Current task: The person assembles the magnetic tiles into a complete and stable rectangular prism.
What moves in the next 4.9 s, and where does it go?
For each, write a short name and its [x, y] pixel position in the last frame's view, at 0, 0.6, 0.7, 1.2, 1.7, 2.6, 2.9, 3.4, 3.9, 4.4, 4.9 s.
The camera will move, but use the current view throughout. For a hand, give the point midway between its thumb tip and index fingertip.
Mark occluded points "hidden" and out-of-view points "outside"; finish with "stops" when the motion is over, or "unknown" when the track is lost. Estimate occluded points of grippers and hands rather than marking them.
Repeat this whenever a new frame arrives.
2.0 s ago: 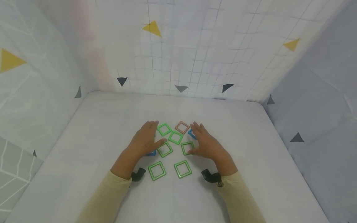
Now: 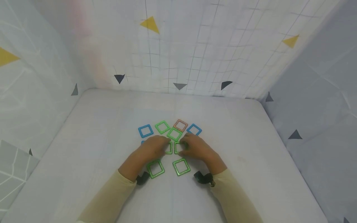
blue square magnetic tile: [145, 144] [145, 144] [145, 144] [145, 144] [145, 144] [150, 147] [151, 146] [152, 144] [155, 142] stops
left hand: [172, 146] [172, 146] [172, 146] [170, 146] [161, 146] [158, 147] [159, 148] [160, 145] [165, 142] [166, 140] [166, 139]

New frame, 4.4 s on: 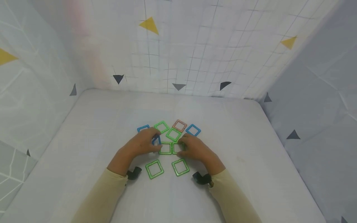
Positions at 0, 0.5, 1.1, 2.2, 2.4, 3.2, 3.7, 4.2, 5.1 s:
green square magnetic tile: [155, 169] [155, 169] [155, 169] [155, 169] [155, 169] [154, 169] [155, 169] [158, 164] [161, 158]
right hand: [181, 150] [181, 149] [181, 149] [171, 154] [166, 160] [161, 167] [162, 167] [163, 164] [166, 154]

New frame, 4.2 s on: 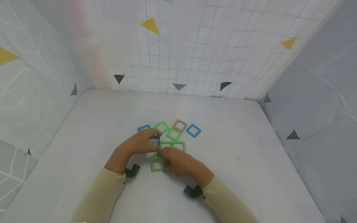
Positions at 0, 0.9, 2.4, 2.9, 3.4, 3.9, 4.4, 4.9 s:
green square magnetic tile: [158, 164] [161, 157] [164, 151] stops
green square magnetic tile: [181, 167] [181, 167] [181, 167] [181, 167] [181, 167] [180, 167] [180, 162] [179, 154]
right hand: [164, 164] [166, 154] [171, 150] [179, 156] [181, 162] [182, 162] [182, 157] [183, 150]

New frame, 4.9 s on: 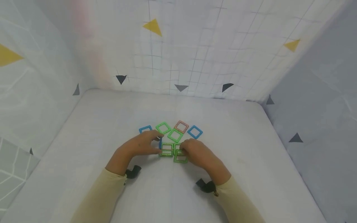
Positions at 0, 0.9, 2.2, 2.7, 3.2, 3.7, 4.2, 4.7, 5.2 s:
green square magnetic tile: [181, 156] [180, 153] [176, 156] [172, 159] stops
light green square magnetic tile: [175, 136] [175, 136] [175, 136] [175, 136] [175, 135] [181, 139] [182, 140] [183, 139] [186, 138]
right hand: [185, 152] [185, 151] [185, 148] [184, 147] [180, 141] [185, 143] [186, 145] [189, 144] [192, 141]

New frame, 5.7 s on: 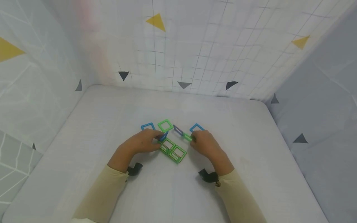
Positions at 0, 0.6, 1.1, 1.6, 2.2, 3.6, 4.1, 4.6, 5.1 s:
blue square magnetic tile: [163, 137] [163, 137] [163, 137] [164, 137] [164, 137] [164, 137] [164, 137] [168, 136] [175, 136]
light green square magnetic tile: [189, 138] [188, 138] [185, 141] [184, 144] [183, 145] [184, 146] [184, 146] [186, 149] [185, 153]
orange and purple square magnetic tile: [178, 130] [177, 130] [174, 135] [173, 137] [173, 137] [173, 138] [173, 138] [177, 138] [182, 141]
left hand: [166, 141] [166, 142] [166, 141] [166, 142] [165, 143] [164, 143] [164, 143] [169, 140] [174, 136]
right hand: [195, 140] [194, 140] [193, 143] [192, 145] [189, 148] [203, 131] [203, 131] [188, 133] [182, 136]

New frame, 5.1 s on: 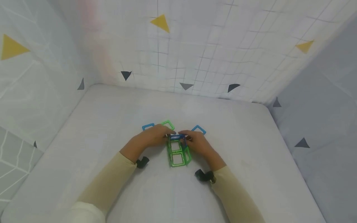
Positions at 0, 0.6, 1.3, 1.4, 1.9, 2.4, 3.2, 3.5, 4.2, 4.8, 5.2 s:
green square magnetic tile: [175, 146] [182, 145] [185, 148] stops
green square magnetic tile: [177, 159] [176, 155] [173, 151] [173, 150] stops
blue square magnetic tile: [176, 138] [186, 137] [193, 144] stops
green square magnetic tile: [168, 146] [176, 138] [184, 139] [186, 139] stops
green square magnetic tile: [170, 159] [170, 150] [172, 142] [173, 141] stops
light green square magnetic tile: [187, 155] [184, 158] [175, 157] [174, 156] stops
orange and purple square magnetic tile: [184, 142] [191, 145] [189, 152] stops
left hand: [175, 137] [177, 143] [172, 143] [172, 141] [173, 140] [172, 142] [174, 142] [175, 145] stops
right hand: [184, 137] [193, 140] [197, 151] [197, 153] [196, 155] [196, 155] [196, 155] [196, 155] [196, 155] [205, 139] [206, 132]

